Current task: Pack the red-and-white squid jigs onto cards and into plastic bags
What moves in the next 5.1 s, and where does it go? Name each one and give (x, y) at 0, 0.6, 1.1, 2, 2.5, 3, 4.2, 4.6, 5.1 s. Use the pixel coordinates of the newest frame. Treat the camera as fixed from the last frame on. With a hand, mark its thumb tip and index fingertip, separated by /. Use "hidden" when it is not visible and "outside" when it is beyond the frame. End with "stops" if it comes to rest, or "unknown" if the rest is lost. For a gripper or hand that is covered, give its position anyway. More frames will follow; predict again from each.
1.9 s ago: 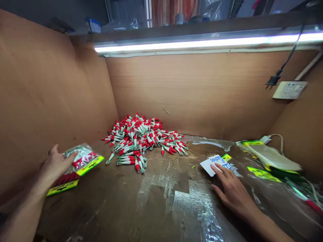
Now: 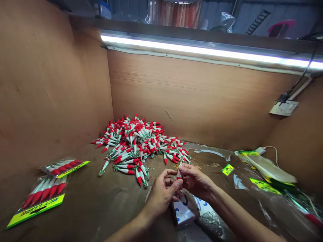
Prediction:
white card sleeve with blue lettering: (187, 207) (187, 207) (187, 207) (193, 200) (215, 238) hidden (210, 232) (201, 204) (196, 193)
red-and-white squid jig: hidden hidden hidden hidden hidden hidden (202, 183) (208, 180) (215, 187)
left hand: (182, 179)/(178, 176) (182, 178)/(179, 179) (184, 182)/(180, 178) (187, 211)/(188, 184) outside/(209, 217) outside/(204, 236) outside/(210, 216) (194, 223)/(197, 189) (188, 209)/(191, 180)
right hand: (180, 168)/(182, 172) (181, 176)/(176, 173) (181, 176)/(175, 172) (273, 178)/(271, 176) (250, 184)/(244, 181) (139, 166)/(143, 163) (212, 180)/(210, 184) (218, 180)/(213, 180) (226, 191)/(220, 189)

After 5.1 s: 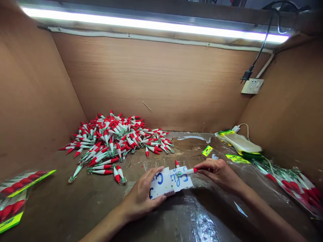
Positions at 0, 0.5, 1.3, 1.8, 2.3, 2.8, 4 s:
white card sleeve with blue lettering: (169, 182) (168, 196) (173, 205) (171, 194) (168, 198) (168, 201) (171, 196)
red-and-white squid jig: (188, 172) (185, 185) (180, 210) (178, 196) hidden hidden (180, 204)
red-and-white squid jig: (177, 165) (177, 165) (182, 160) (187, 177) (177, 201) hidden hidden
left hand: (162, 198)/(165, 170) (164, 214)/(172, 180) (163, 226)/(174, 189) (164, 212)/(170, 181) (167, 220)/(170, 182) (167, 228)/(168, 186) (166, 217)/(172, 182)
right hand: (197, 173)/(193, 172) (180, 204)/(180, 203) (186, 163)/(180, 166) (195, 177)/(193, 177) (178, 189)/(177, 193) (116, 176)/(109, 179) (187, 184)/(184, 186)

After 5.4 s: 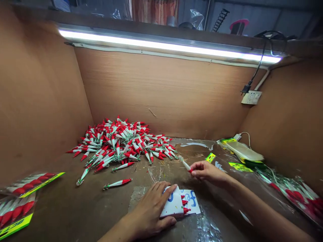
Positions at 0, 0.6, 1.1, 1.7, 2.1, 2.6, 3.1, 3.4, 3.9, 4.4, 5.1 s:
white card sleeve with blue lettering: (178, 202) (178, 204) (178, 207) (177, 204) (179, 202) (181, 200) (179, 201) (178, 202) (178, 200) (185, 197) (175, 205)
red-and-white squid jig: (186, 210) (187, 210) (186, 211) (184, 213) (187, 211) (190, 209) (189, 208) (189, 212) (190, 207) (196, 203) hidden
red-and-white squid jig: (184, 202) (186, 203) (184, 204) (183, 205) (186, 203) (188, 203) (189, 203) (188, 206) (189, 201) (194, 197) hidden
red-and-white squid jig: (183, 197) hidden hidden (181, 199) (184, 197) (187, 197) (186, 199) (186, 200) (187, 195) (190, 192) hidden
red-and-white squid jig: (186, 165) hidden hidden (178, 192) (184, 190) (187, 191) (186, 191) (186, 190) (185, 190) (189, 188) hidden
red-and-white squid jig: (118, 184) (118, 184) (118, 184) (158, 175) (191, 182) (192, 186) (185, 194) (183, 191) (182, 187) (187, 184) hidden
left hand: (173, 225)/(178, 187) (175, 224)/(179, 186) (175, 231)/(176, 190) (173, 228)/(178, 188) (172, 220)/(176, 183) (174, 218)/(178, 181) (175, 219)/(180, 182) (174, 220)/(180, 184) (174, 220)/(181, 187) (180, 215)/(183, 183) (159, 172)/(167, 177)
right hand: (192, 174)/(190, 174) (182, 192)/(183, 196) unknown

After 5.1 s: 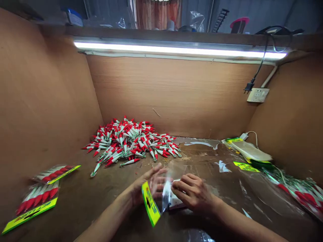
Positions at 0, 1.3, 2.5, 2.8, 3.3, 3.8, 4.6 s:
white card sleeve with blue lettering: (176, 196) (187, 183) (191, 192) (190, 202) (189, 208) (191, 204) (192, 204)
red-and-white squid jig: hidden hidden (180, 183) (180, 185) (179, 189) (179, 194) (179, 193)
red-and-white squid jig: hidden hidden (181, 188) (179, 196) (178, 202) (179, 200) (180, 200)
red-and-white squid jig: hidden hidden (183, 193) (181, 202) (179, 209) (182, 206) (183, 205)
red-and-white squid jig: hidden hidden (186, 199) (184, 208) (183, 215) (185, 212) (186, 210)
red-and-white squid jig: hidden hidden (185, 204) (184, 215) (183, 223) (185, 219) (187, 218)
clear plastic bag with yellow header: (160, 194) (154, 183) (155, 204) (151, 208) (147, 222) (151, 218) (152, 219)
left hand: (161, 166)/(169, 172) (152, 162)/(155, 168) (165, 187)/(169, 178) (176, 188)/(177, 177) (174, 191)/(175, 194) (174, 194)/(169, 196) (169, 209)/(175, 198)
right hand: (177, 194)/(172, 193) (178, 216)/(166, 199) (207, 206)/(194, 175) (207, 216)/(190, 181) (207, 223)/(189, 186) (208, 221)/(191, 184) (207, 218)/(192, 183)

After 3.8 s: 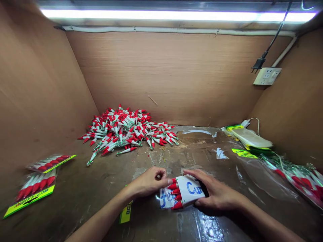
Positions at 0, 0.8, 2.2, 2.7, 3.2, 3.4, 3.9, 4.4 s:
white card sleeve with blue lettering: (185, 190) (185, 191) (179, 192) (173, 190) (175, 173) (161, 147) (173, 161) (179, 148)
red-and-white squid jig: (176, 192) (176, 191) (169, 191) (163, 190) hidden hidden hidden hidden
red-and-white squid jig: (178, 198) (180, 196) (171, 197) (164, 196) hidden hidden hidden hidden
red-and-white squid jig: (178, 205) (179, 204) (169, 203) (163, 202) hidden hidden hidden hidden
clear plastic bag with yellow header: (144, 204) (144, 205) hidden (145, 189) (148, 179) (162, 174) (176, 188) (176, 161)
left hand: (168, 181)/(162, 183) (162, 196)/(168, 186) unknown
right hand: (201, 206)/(186, 172) (200, 204)/(187, 171) (192, 211)/(182, 177) (186, 210)/(171, 187) (174, 187)/(166, 158) (184, 150)/(189, 115) (179, 164)/(176, 156) (183, 144)/(184, 142)

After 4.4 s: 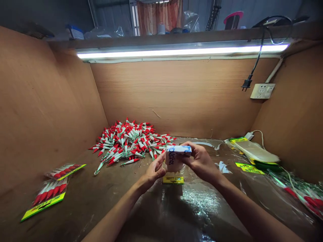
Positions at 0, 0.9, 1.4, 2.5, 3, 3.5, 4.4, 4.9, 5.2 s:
white card sleeve with blue lettering: (177, 159) (175, 165) (195, 140) (203, 179) stops
clear plastic bag with yellow header: (174, 171) (170, 200) (168, 203) (173, 183) (172, 184) (171, 186) (170, 186) (169, 191) (168, 193)
left hand: (165, 169)/(173, 153) (181, 195)/(183, 184) (173, 195)/(182, 168) (175, 172)/(175, 174) (173, 168)/(172, 171) (172, 168)/(172, 170) (173, 169)/(172, 171) (175, 172)/(174, 168) (174, 172)/(172, 166)
right hand: (179, 155)/(181, 153) (170, 159)/(173, 146) (197, 134)/(198, 126) (185, 153)/(179, 154) (182, 157)/(181, 157) (182, 163)/(180, 160) (182, 165)/(181, 165) (180, 167)/(180, 168) (180, 168)/(181, 171)

